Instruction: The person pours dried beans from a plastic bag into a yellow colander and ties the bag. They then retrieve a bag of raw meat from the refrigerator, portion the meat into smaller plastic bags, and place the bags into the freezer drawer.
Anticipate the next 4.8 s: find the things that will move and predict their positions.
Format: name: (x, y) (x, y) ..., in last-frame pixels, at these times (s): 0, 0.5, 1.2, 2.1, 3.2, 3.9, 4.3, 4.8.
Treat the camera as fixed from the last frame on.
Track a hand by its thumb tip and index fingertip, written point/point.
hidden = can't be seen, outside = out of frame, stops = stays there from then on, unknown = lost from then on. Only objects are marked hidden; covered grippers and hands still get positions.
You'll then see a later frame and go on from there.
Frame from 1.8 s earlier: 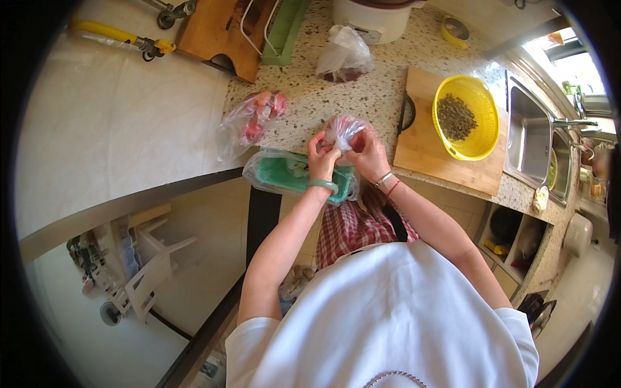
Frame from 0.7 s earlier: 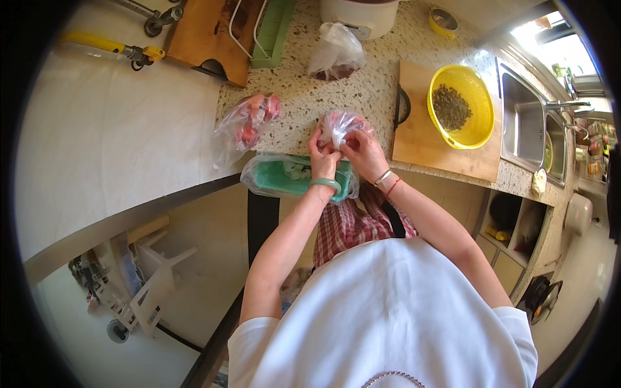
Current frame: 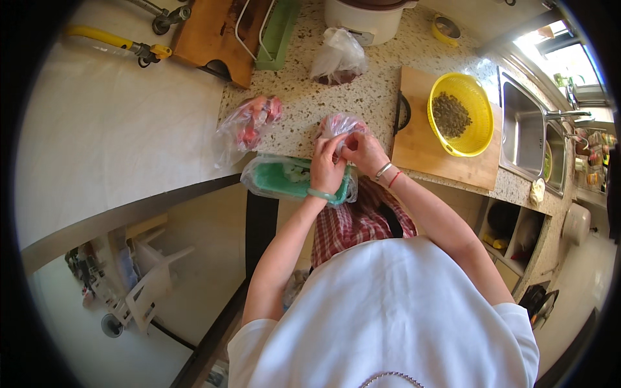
larger clear plastic bag of raw meat: (342, 131) (340, 125) (351, 103) (357, 98) stops
small white dishcloth: (537, 191) (537, 191) (537, 191) (537, 191) (530, 184) (524, 180) (534, 185) (528, 187)
left hand: (341, 155)/(343, 134) (342, 148)/(340, 128) (302, 155)/(294, 141) (349, 157)/(359, 148) (525, 185)/(517, 178) (523, 166)/(520, 171) (475, 181)/(473, 178) (229, 162)/(240, 162)
right hand: (341, 149)/(349, 146) (338, 140)/(347, 143) (362, 99)/(366, 102) (488, 208)/(471, 184) (524, 187)/(528, 183) (524, 190)/(524, 184) (532, 185)/(537, 178) (298, 142)/(287, 106)

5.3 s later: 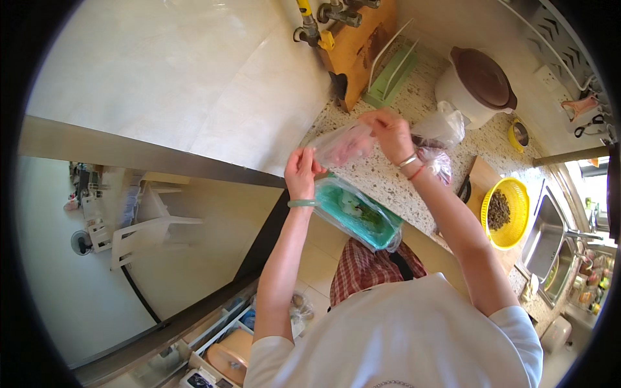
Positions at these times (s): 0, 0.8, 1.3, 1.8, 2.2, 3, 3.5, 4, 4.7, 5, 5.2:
smaller clear plastic bag of raw meat: (344, 145) (376, 175) (398, 180) (400, 181) (415, 182) (398, 204) (378, 192) (376, 180) (377, 166) (383, 169) (382, 173)
left hand: (310, 150)/(314, 152) (354, 164)/(352, 144) (392, 166)/(392, 165) (418, 168)/(412, 132) (409, 190)/(409, 178) (392, 191)/(415, 209) (399, 190)/(402, 195) (389, 186)/(390, 189) (379, 185)/(370, 181) (371, 175)/(370, 167) (378, 167)/(378, 164)
right hand: (367, 119)/(364, 118) (415, 164)/(408, 160) (422, 174)/(420, 146) (411, 190)/(407, 182) (415, 184)/(419, 167) (407, 212)/(403, 204) (440, 221)/(433, 217) (389, 212)/(382, 219) (390, 205)/(388, 205) (395, 185)/(395, 188) (396, 176)/(398, 177)

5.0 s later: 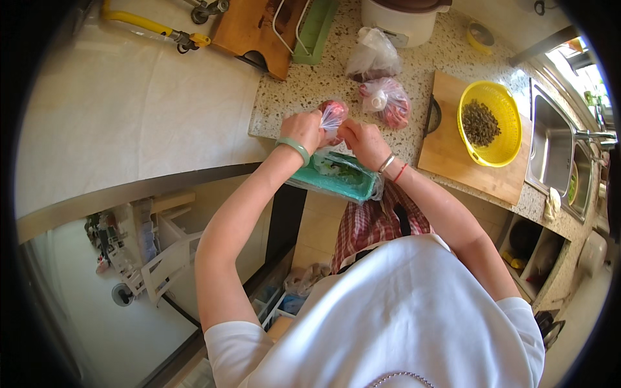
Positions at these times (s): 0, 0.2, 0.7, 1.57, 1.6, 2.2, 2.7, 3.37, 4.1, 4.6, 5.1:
smaller clear plastic bag of raw meat: (332, 120) (331, 124) (338, 137) (339, 131) (340, 131) (338, 130) (341, 135) (343, 135) (351, 137) (340, 135) (283, 203)
left hand: (320, 130)/(316, 124) (320, 120)/(320, 117) (328, 128)/(332, 126) (331, 130)/(327, 126) (333, 130)/(329, 126) (339, 135)/(330, 128) (342, 138)/(335, 128) (344, 138)/(340, 128) (347, 138)/(347, 129) (322, 143)/(325, 140) (258, 210)/(276, 186)
right hand: (343, 132)/(345, 134) (338, 122)/(341, 122) (343, 118)/(342, 118) (339, 132)/(342, 136) (339, 133)/(342, 139) (343, 137)/(347, 135) (347, 137)/(351, 135) (347, 136)/(352, 133) (353, 132)/(356, 133) (345, 120)/(345, 111) (285, 196)/(281, 179)

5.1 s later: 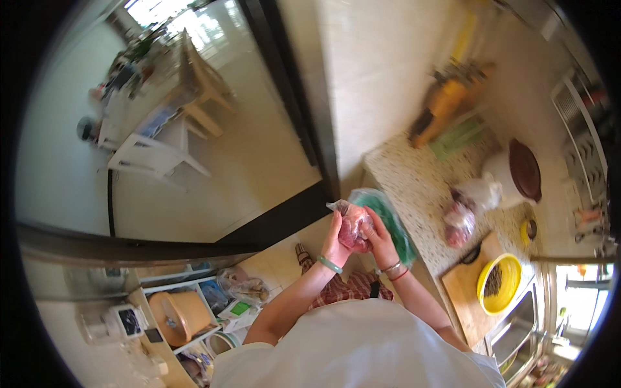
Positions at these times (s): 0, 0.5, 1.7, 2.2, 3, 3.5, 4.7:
smaller clear plastic bag of raw meat: (353, 226) (230, 184) (239, 98) (237, 85) (282, 85) (291, 86) (289, 83)
freezer drawer: hidden (224, 95) (255, 79) (253, 80) (239, 84) stops
left hand: (332, 213)/(356, 209) (207, 179)/(225, 165) (232, 86)/(244, 89) (238, 72)/(246, 76) (282, 72)/(288, 81) (288, 76)/(290, 79) (277, 86)/(284, 71)
right hand: (364, 224)/(364, 209) (234, 164)/(236, 165) (290, 101)/(280, 103) (271, 117)/(264, 117) (248, 123)/(243, 123) stops

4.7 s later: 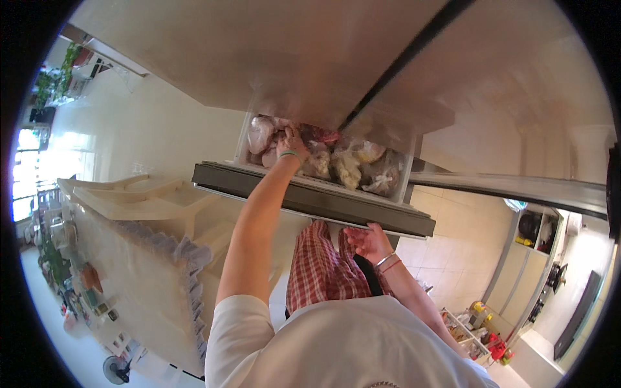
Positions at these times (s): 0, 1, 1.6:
freezer drawer: (313, 198) (352, 167) (336, 171)
left hand: (307, 149)/(290, 122) (334, 239)/(335, 222) (348, 239)/(346, 234)
right hand: (369, 222)/(350, 227) (383, 173)/(372, 179) (382, 194)/(368, 197)

